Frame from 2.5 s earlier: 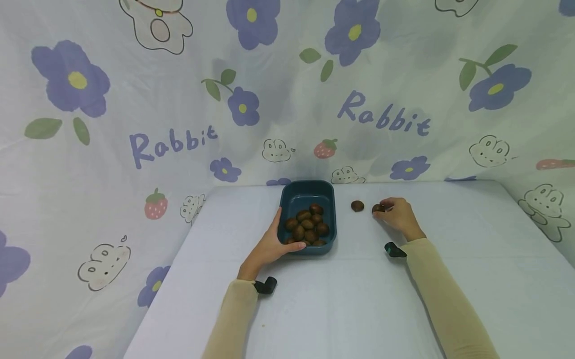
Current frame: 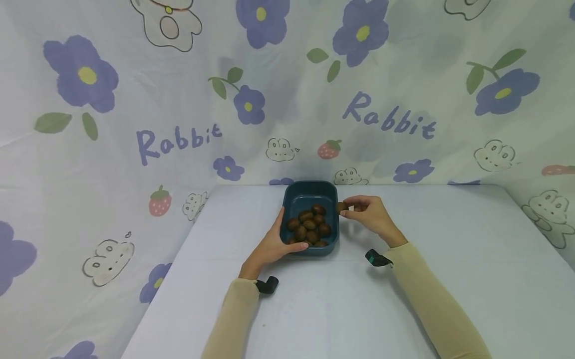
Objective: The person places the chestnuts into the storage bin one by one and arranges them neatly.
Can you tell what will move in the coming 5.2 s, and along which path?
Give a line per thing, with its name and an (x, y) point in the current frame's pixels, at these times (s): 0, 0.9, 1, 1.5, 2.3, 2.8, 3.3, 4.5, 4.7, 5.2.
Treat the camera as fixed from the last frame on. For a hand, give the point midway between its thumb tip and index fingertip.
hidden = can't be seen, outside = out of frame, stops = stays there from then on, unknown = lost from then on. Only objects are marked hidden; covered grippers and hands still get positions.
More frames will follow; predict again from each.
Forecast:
brown chestnut: (342, 206) (327, 211) (327, 212) (327, 213) (326, 214) (325, 221) stops
right hand: (334, 209) (317, 215) (317, 216) (317, 217) (313, 218) (333, 197) (354, 198) (354, 208) stops

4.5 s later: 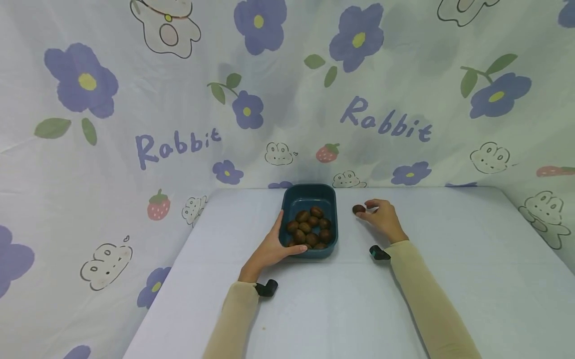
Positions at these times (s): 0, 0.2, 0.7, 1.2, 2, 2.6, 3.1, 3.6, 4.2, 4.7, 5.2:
brown chestnut: (358, 209) (359, 209) (358, 209) (357, 209) (353, 208) (347, 205) (342, 203) (335, 206) (325, 217) (321, 221) (319, 225)
right hand: (353, 210) (352, 211) (351, 211) (351, 210) (346, 210) (340, 207) (335, 205) (327, 208) (316, 219) (312, 224) (309, 228)

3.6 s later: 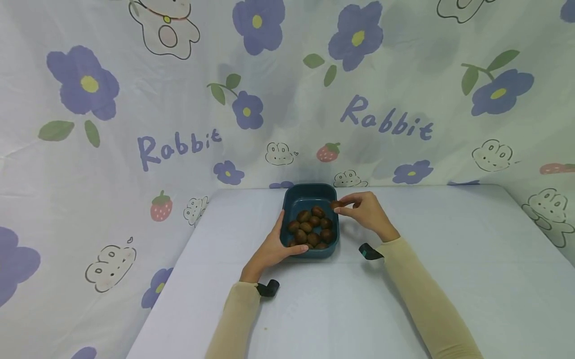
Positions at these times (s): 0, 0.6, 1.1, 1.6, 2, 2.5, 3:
brown chestnut: (336, 205) (326, 216) (322, 221) stops
right hand: (327, 208) (317, 218) (312, 223) (310, 228) stops

